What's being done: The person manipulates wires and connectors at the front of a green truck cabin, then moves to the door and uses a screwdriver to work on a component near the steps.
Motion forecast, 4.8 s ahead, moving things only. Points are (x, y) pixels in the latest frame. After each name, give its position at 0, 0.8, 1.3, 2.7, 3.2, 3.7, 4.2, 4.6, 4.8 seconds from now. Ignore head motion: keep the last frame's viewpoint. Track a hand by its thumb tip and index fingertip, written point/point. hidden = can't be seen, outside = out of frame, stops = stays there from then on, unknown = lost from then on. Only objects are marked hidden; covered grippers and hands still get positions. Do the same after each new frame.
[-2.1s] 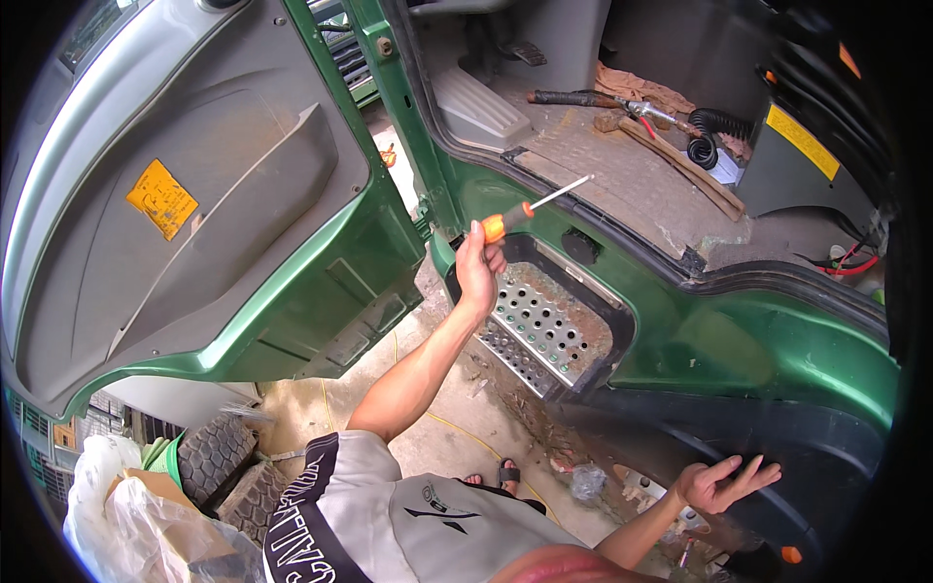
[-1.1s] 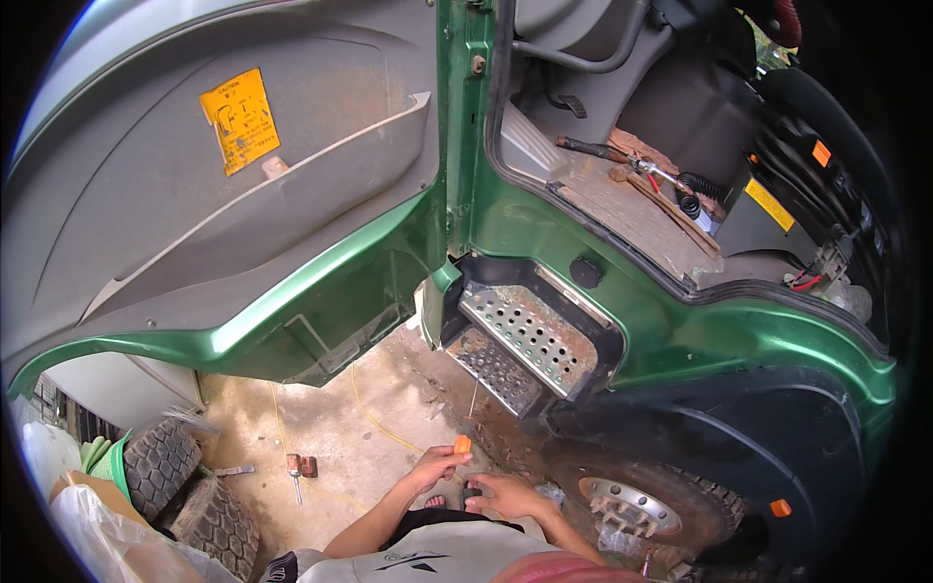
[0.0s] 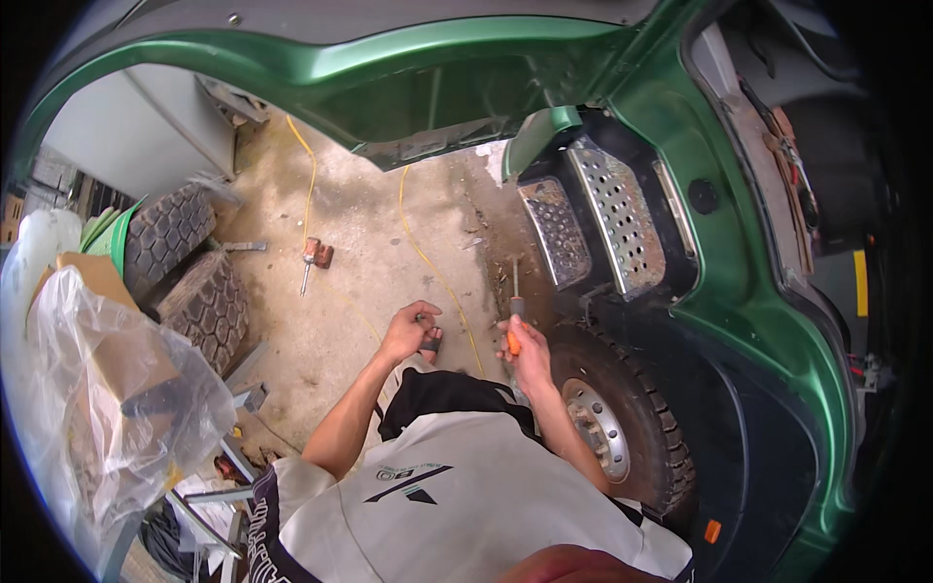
orange-handled screwdriver: (516, 318) (587, 275) (784, 188) stops
orange cordless impact wrench: (318, 254) (318, 254) (318, 254) (318, 254) (315, 253) (327, 254) (361, 274) (414, 356) (424, 356)
long metal socket extension: (306, 280) (306, 280) (306, 280) (306, 280) (306, 280) (314, 288) (341, 282) (381, 356) (388, 354)
left hand: (430, 325)/(439, 316) (448, 389)/(453, 382) (457, 412)/(454, 419) (312, 400)/(326, 404) (340, 361)/(345, 366) (334, 369)/(339, 376) (324, 405)/(329, 419) (357, 367)/(360, 358) (385, 339)/(397, 350)
right hand: (520, 317)/(502, 327) (579, 289)/(573, 278) (533, 392)/(532, 394) (315, 277)/(319, 273) (309, 260)/(307, 256) (319, 261)/(319, 261) (359, 295)/(359, 276) (410, 387)/(416, 360) (422, 395)/(431, 366)

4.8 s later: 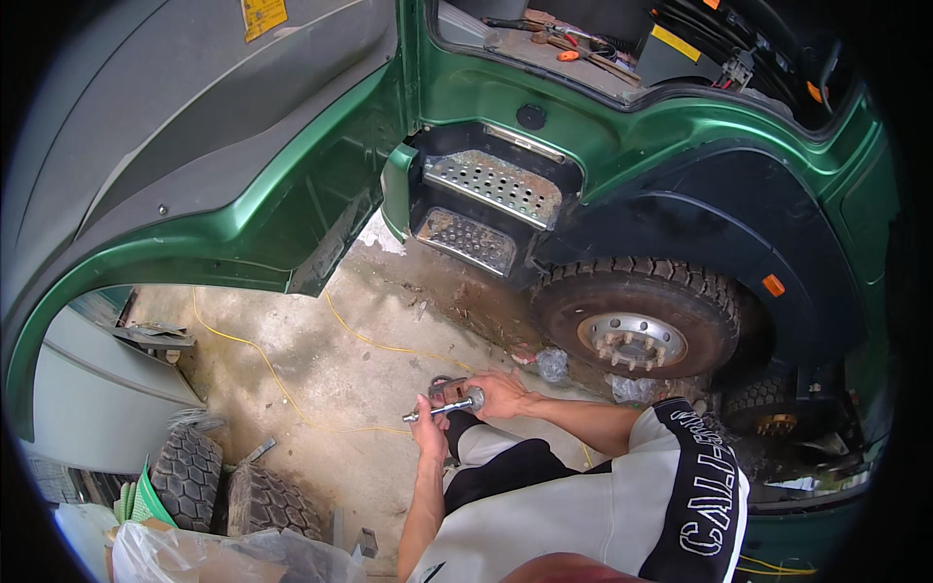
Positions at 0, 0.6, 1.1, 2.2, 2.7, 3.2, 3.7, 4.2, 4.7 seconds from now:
orange cordless impact wrench: (458, 394) (567, 43) (532, 35) (544, 44) (544, 44) (544, 44) (544, 44) hidden hidden
long metal socket extension: (432, 412) (343, 392) (428, 355) (593, 78) hidden hidden hidden hidden hidden
left hand: (419, 398)/(434, 401) (317, 387)/(336, 397) (412, 347)/(425, 360) (450, 342)/(456, 340) (440, 282)/(456, 285) (470, 343)/(466, 349) (381, 386)/(383, 382) (360, 469)/(361, 464) (330, 452)/(331, 452)
right hand: (482, 416)/(469, 392) (570, 94)/(586, 72) (542, 62)/(551, 39) (490, 320)/(492, 322) (529, 342)/(529, 346) (504, 378)/(505, 380) (464, 320)/(468, 322) (336, 426)/(337, 421) (299, 416)/(303, 413)

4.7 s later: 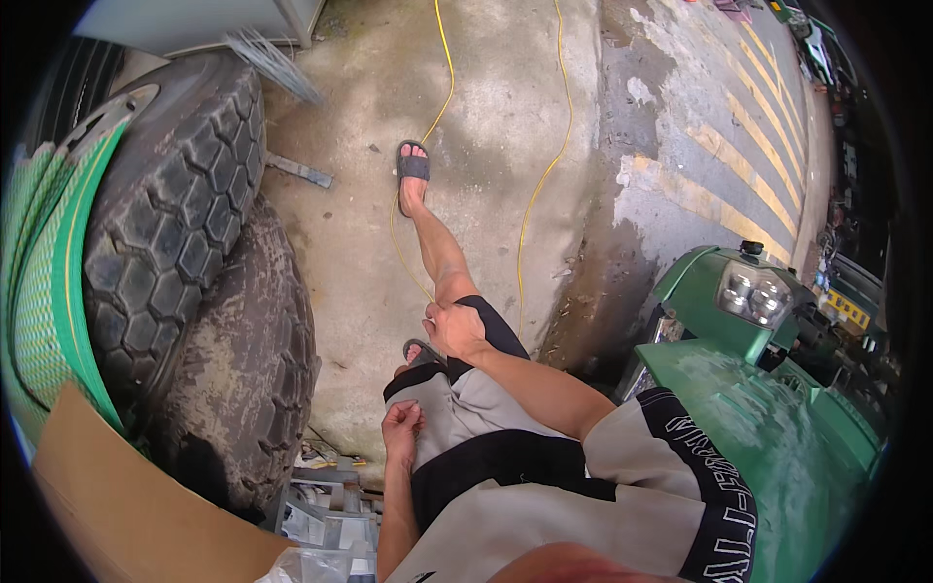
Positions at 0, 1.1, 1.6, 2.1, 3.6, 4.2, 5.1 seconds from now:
left hand: (417, 406)/(417, 404) outside outside outside (757, 30)/(754, 28) (775, 63)/(775, 61) (799, 124)/(798, 121)
right hand: (430, 322)/(437, 320) (583, 39)/(577, 46) (654, 14)/(649, 21) (668, 27)/(662, 32) (746, 76)/(742, 79) (784, 114)/(781, 114) (790, 142)/(787, 143)

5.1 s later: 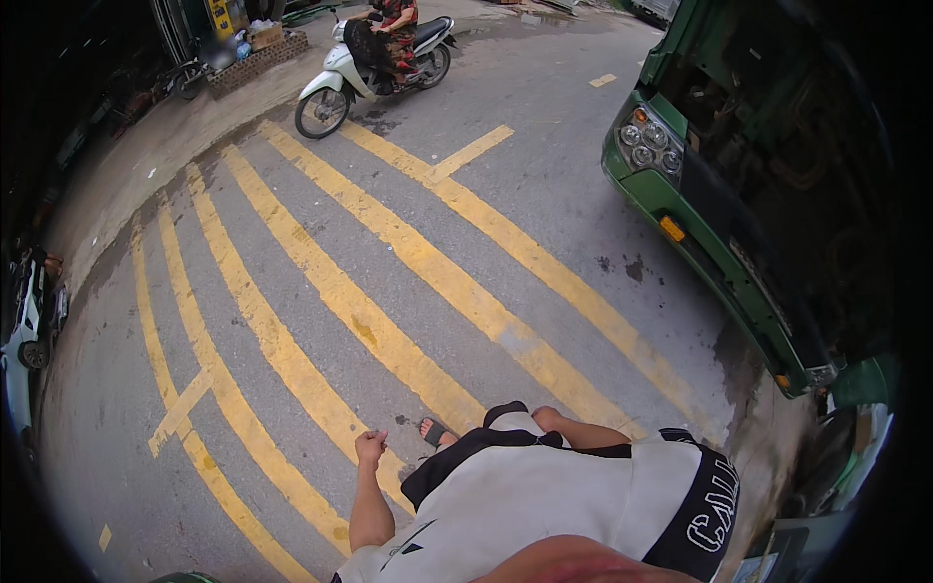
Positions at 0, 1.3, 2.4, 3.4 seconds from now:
left hand: (388, 433)/(383, 437) (308, 281)/(307, 289) (299, 122)/(295, 128) (304, 76)/(303, 79)
right hand: (530, 423)/(535, 422) (351, 196)/(355, 200) (370, 124)/(370, 126) (343, 69)/(343, 71)

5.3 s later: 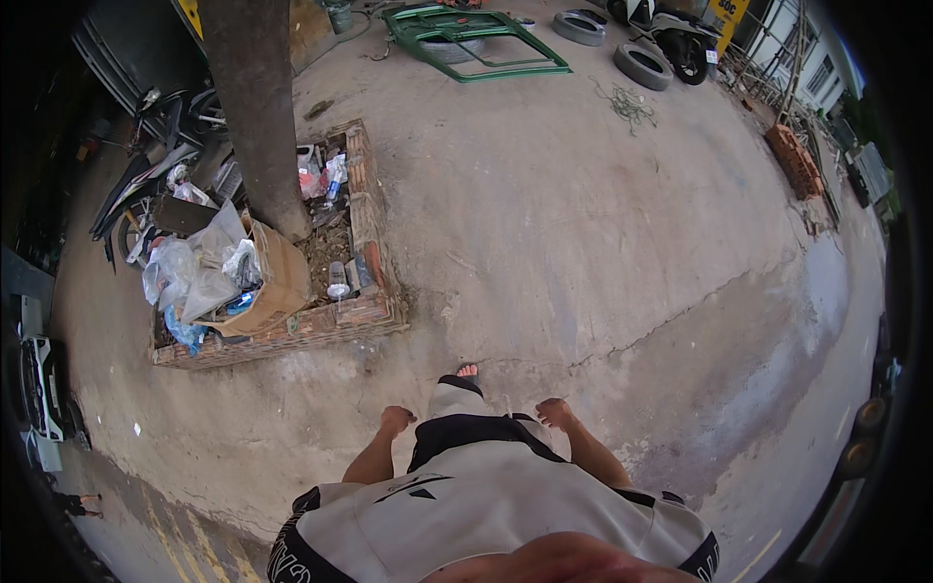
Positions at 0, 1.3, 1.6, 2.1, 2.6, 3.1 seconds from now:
left hand: (415, 421)/(410, 420) (524, 81)/(523, 89) (547, 33)/(546, 38) (567, 55)/(564, 59) (568, 20)/(568, 23) (557, 1)/(558, 3)
right hand: (537, 406)/(537, 408) (592, 70)/(591, 76) (614, 76)/(613, 81) (635, 76)/(635, 80) (613, 28)/(613, 32) (604, 27)/(604, 30)

